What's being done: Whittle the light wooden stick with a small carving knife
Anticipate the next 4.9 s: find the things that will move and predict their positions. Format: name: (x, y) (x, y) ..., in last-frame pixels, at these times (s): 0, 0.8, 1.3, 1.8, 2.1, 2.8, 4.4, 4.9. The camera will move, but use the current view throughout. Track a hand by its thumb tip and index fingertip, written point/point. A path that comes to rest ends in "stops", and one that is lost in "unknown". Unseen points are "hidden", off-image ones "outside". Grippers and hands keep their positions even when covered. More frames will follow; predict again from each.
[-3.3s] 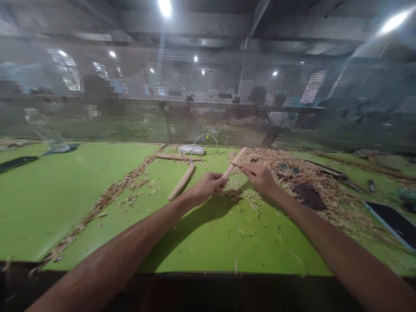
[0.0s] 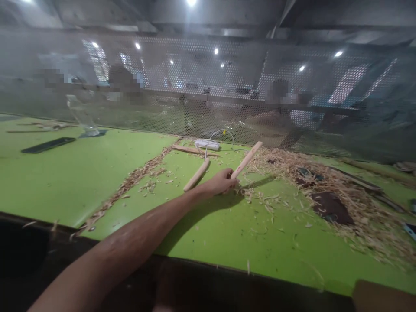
light wooden stick: (244, 163) (245, 164) (241, 161) (244, 165) (242, 168) (250, 173) (243, 179) (245, 164)
small carving knife: hidden hidden (262, 158) (242, 172) (242, 172) (274, 162) (266, 168) (261, 165)
left hand: (240, 181)/(235, 181) (239, 182)/(235, 182) (241, 174)/(235, 181) (244, 177)/(238, 181) (243, 180)/(235, 182) (247, 187)/(239, 191) (235, 184)/(232, 189) (239, 176)/(235, 182)

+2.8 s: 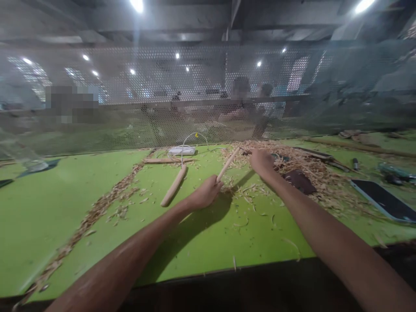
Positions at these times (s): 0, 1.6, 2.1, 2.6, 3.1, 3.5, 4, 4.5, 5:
light wooden stick: (226, 168) (221, 175) (219, 161) (220, 164) (227, 172) (220, 170) (217, 176) (203, 176) (225, 189)
small carving knife: (248, 152) (242, 159) (236, 157) (224, 168) (243, 156) (238, 154) (228, 161) (238, 156) (248, 147)
left hand: (225, 182)/(219, 187) (215, 182)/(214, 187) (216, 173)/(213, 180) (221, 173)/(216, 181) (227, 181)/(221, 188) (220, 174)/(221, 182) (227, 179)/(228, 186) (225, 176)/(228, 167) (236, 194)/(229, 197)
right hand: (253, 156)/(253, 157) (245, 164)/(247, 166) (242, 160)/(238, 163) (231, 169)/(231, 172) (250, 162)/(250, 165) (242, 158)/(239, 160) (218, 168)/(213, 172) (223, 162)/(229, 169) (238, 143)/(238, 159)

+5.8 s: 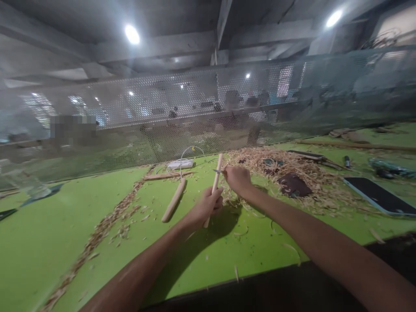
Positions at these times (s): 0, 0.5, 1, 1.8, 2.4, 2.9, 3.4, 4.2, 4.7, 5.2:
small carving knife: (220, 171) (223, 171) (222, 172) (221, 175) (226, 173) (226, 173) (222, 177) (242, 163) (217, 178) (226, 168)
left hand: (226, 187)/(219, 195) (223, 189)/(216, 198) (225, 191)/(217, 199) (223, 191)/(216, 197) (220, 195)/(217, 203) (219, 196)/(216, 203) (218, 193)/(215, 201) (224, 197)/(218, 205) (222, 190)/(214, 198) (225, 192)/(216, 200)

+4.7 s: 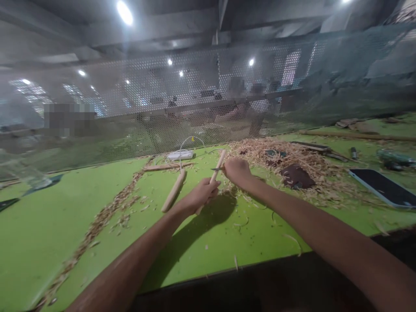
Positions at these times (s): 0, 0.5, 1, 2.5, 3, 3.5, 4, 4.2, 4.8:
small carving knife: (218, 169) (227, 159) (224, 157) (235, 156) (243, 153) (214, 173) stops
right hand: (225, 168)/(228, 170) (231, 160)/(235, 163) (229, 159)/(233, 164) (240, 158)/(242, 159) (246, 154)/(250, 157) (219, 176)/(222, 178) unknown

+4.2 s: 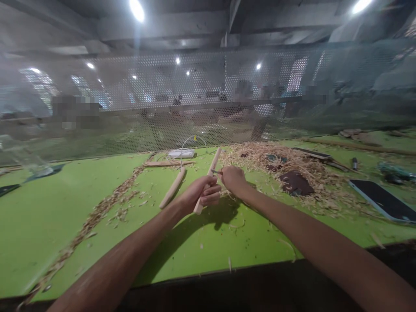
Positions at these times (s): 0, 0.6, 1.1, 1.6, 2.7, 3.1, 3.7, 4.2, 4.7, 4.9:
small carving knife: (217, 172) (216, 172) (219, 170) (228, 160) stops
left hand: (218, 179)/(209, 188) (219, 180)/(210, 189) (222, 184)/(211, 190) (223, 185)/(215, 189) (220, 186)/(212, 188) (220, 188)/(214, 189) (215, 183)/(207, 186) (220, 186)/(212, 188) (222, 185)/(212, 188) (224, 192)/(217, 193)
right hand: (220, 173)/(223, 177) (221, 170)/(224, 174) (226, 168)/(227, 171) (234, 161)/(236, 163) (233, 162)/(235, 165) (236, 160)/(238, 163) (231, 162)/(233, 165) (234, 162)/(235, 164) unknown

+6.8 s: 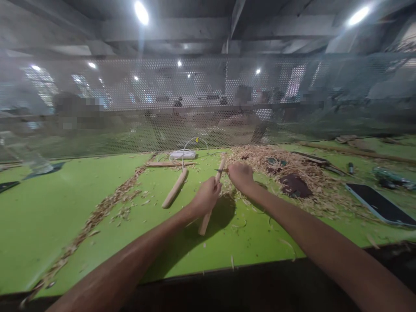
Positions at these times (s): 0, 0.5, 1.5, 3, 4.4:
light wooden stick: (213, 192) (212, 201) stops
small carving knife: (224, 170) (227, 167) (224, 169) (241, 163) (228, 168)
right hand: (232, 170)/(232, 173) (239, 169)/(238, 171) (233, 171)/(233, 174) (246, 166)/(247, 169) (238, 170)/(236, 173)

